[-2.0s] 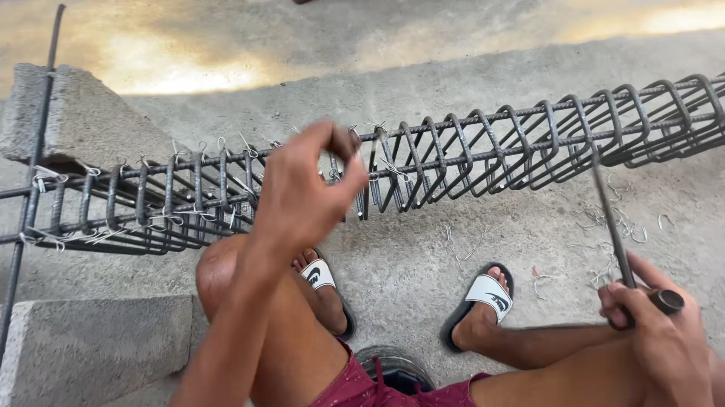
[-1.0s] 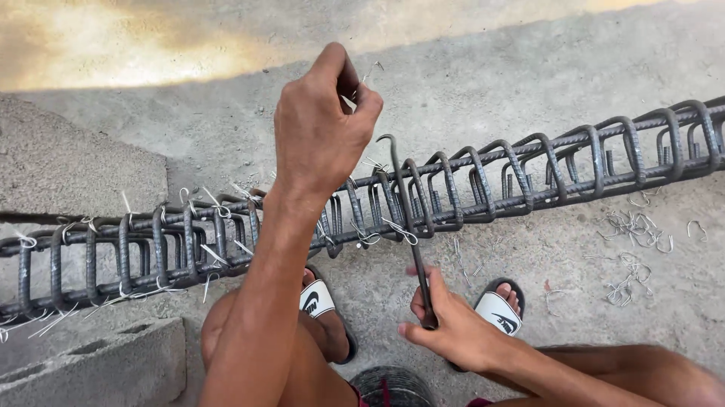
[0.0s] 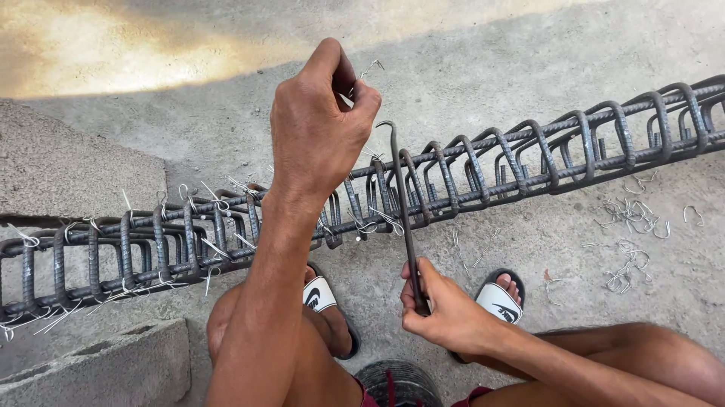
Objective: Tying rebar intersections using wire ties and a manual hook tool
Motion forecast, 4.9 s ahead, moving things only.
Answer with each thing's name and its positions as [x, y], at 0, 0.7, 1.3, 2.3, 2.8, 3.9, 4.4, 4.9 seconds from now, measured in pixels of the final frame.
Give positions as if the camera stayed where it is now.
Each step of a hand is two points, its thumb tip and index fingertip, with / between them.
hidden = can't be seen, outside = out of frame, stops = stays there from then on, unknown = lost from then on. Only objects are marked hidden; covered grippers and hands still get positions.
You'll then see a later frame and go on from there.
steel rebar tying hook with T-handle: [406, 217] [381, 241] [399, 222] [442, 201] [432, 207] [418, 221] [416, 213] [429, 206]
left hand: [366, 87]/[353, 90] [365, 90]/[351, 93] [364, 91]/[353, 92] [369, 95]/[355, 95] [369, 95]/[358, 97] [374, 94]/[363, 97] stops
right hand: [411, 315]/[402, 285] [403, 340]/[398, 301] [410, 320]/[407, 284] [433, 295]/[431, 264] [441, 298]/[434, 274] [438, 315]/[435, 282] [448, 307]/[445, 279] [448, 305]/[445, 273]

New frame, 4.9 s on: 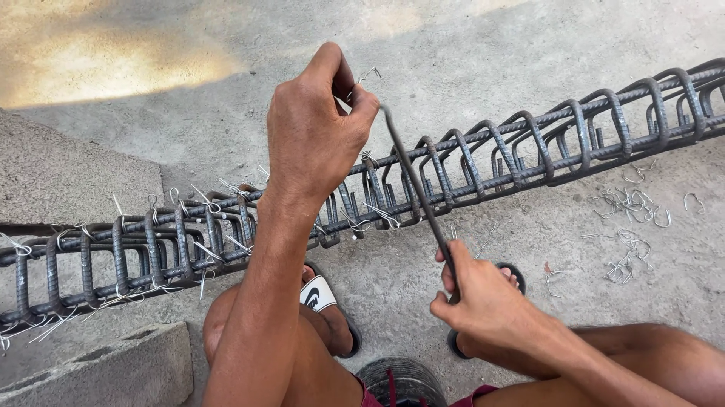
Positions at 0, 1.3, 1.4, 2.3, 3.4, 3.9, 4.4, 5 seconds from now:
steel rebar tying hook with T-handle: [424, 201] [426, 210] [437, 196] [598, 121] [538, 141] [475, 148] [442, 130] [419, 119]
folded silver tie wire: [359, 81] [363, 84] [363, 85] [445, 171] [464, 172] [437, 158] [418, 169] [391, 153]
left hand: [365, 94]/[351, 96] [367, 95]/[355, 97] [365, 97]/[354, 99] [428, 172]/[424, 169] [439, 163]/[429, 162] [390, 123]/[379, 123] [385, 128]/[379, 127] [376, 138]/[378, 145]
right hand: [445, 301]/[441, 268] [436, 305]/[435, 270] [440, 297]/[440, 264] [588, 268]/[555, 182] [507, 208]/[498, 216] [481, 200]/[472, 188] [448, 185]/[445, 170] [421, 171]/[425, 163]

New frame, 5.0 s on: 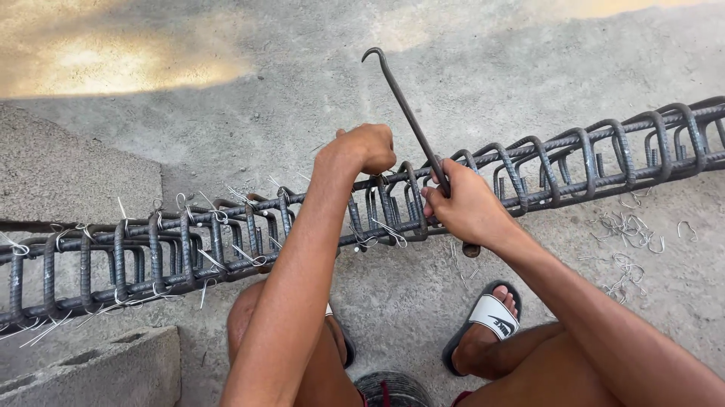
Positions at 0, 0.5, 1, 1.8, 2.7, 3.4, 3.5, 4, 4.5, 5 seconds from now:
steel rebar tying hook with T-handle: [426, 147] [420, 151] [418, 139] [413, 118] [406, 129] [428, 128] [442, 128] [498, 174] [545, 226] [488, 255]
folded silver tie wire: [397, 176] [399, 176] [400, 175] hidden hidden [430, 164] [426, 162] [419, 163] [411, 164] [403, 165]
left hand: [381, 161]/[383, 167] [384, 167]/[381, 170] [383, 172]/[377, 173] [398, 164]/[386, 154] [408, 174]/[392, 166] [430, 168]/[402, 133] [430, 162]/[403, 126] [408, 165]/[397, 141] [425, 147]/[393, 153] [419, 152]/[395, 156]
right hand: [425, 197]/[430, 189] [425, 197]/[429, 186] [429, 190]/[430, 178] [429, 168]/[428, 153] [419, 164]/[424, 164] [439, 162]/[443, 168] [451, 167]/[454, 170] [507, 203]/[511, 207] [552, 244]/[565, 270] [503, 279]/[513, 299]

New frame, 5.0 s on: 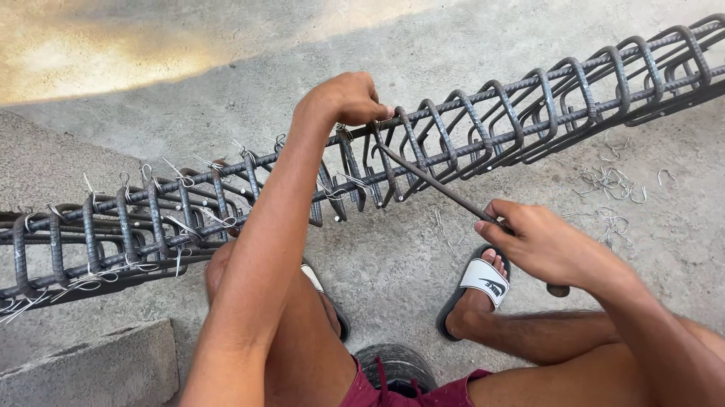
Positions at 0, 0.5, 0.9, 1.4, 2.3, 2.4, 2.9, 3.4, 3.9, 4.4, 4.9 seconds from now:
steel rebar tying hook with T-handle: [466, 205] [437, 199] [422, 207] [422, 210] [426, 205] [429, 204] [452, 188] [441, 213] [442, 216] [441, 217] [433, 216]
left hand: [393, 114]/[371, 123] [382, 119]/[373, 126] [387, 118]/[379, 124] [389, 117]/[379, 123] [396, 112]/[380, 125] [397, 113]/[381, 124] [398, 118]/[382, 128] [401, 127]/[372, 120] [395, 136]/[385, 139] [397, 124]/[391, 130] [404, 128]/[389, 133]
right hand: [481, 225]/[494, 245] [455, 230]/[448, 231] [434, 232]/[432, 243] [431, 229]/[429, 239] [430, 239]/[425, 241] [435, 241]/[428, 245] [467, 215]/[466, 203] [456, 240]/[462, 231] [456, 242]/[464, 234] [440, 280]/[461, 224] [456, 302]/[448, 222]

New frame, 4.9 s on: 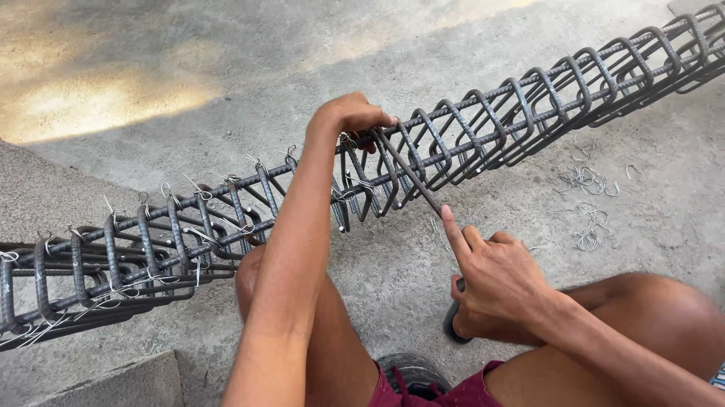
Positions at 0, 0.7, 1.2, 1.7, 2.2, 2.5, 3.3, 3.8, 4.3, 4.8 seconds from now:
steel rebar tying hook with T-handle: [431, 201] [430, 210] [434, 205] [429, 197] [431, 199] [439, 195] [465, 154] [466, 171] [486, 166] [490, 167]
folded silver tie wire: [375, 130] [378, 125] [380, 123] [380, 120] [377, 124] [388, 113] [390, 111] [402, 96] stops
left hand: [395, 130]/[381, 138] [389, 123]/[377, 130] [384, 118]/[376, 124] [380, 115]/[374, 119] [376, 119]/[370, 128] [377, 100]/[367, 114] [397, 181]/[378, 109] [405, 180]/[380, 108] [400, 131]/[356, 111] [384, 126]/[357, 124]
right hand: [460, 279]/[445, 203] [440, 306]/[441, 219] [476, 280]/[442, 220] [503, 259]/[446, 215] [481, 267]/[445, 215] [466, 272]/[448, 201] [509, 221]/[485, 152] [512, 228]/[480, 180] [515, 236]/[505, 165] [515, 232]/[509, 171]

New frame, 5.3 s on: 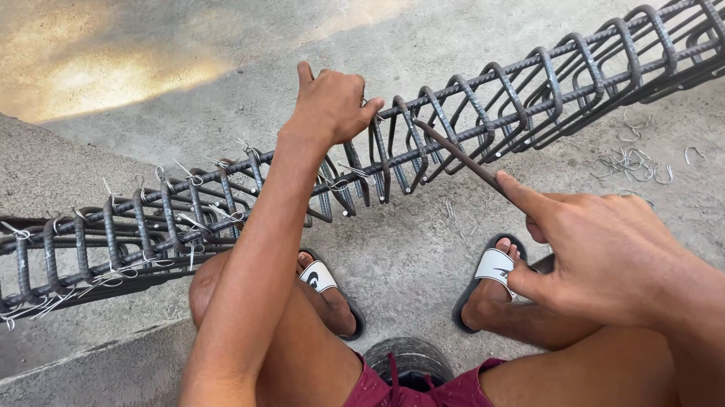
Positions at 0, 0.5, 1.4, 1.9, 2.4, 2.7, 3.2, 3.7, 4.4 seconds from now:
steel rebar tying hook with T-handle: [489, 179] [463, 206] [436, 220] [436, 219] [476, 202] [496, 195] [494, 196] [491, 198] [491, 180]
left hand: [380, 100]/[354, 115] [392, 108]/[374, 106] [399, 111]/[382, 110] [398, 123]/[379, 111] [397, 140]/[367, 111] [394, 180]/[361, 86] [398, 191]/[367, 113] [402, 186]/[370, 116] [334, 99]/[309, 76]
right hand: [512, 265]/[514, 180] [499, 301]/[489, 209] [474, 330]/[462, 226] [464, 323]/[460, 226] [503, 310]/[505, 208] [542, 299]/[527, 199] [534, 295]/[525, 198] [528, 301]/[520, 203] [521, 282]/[519, 179]

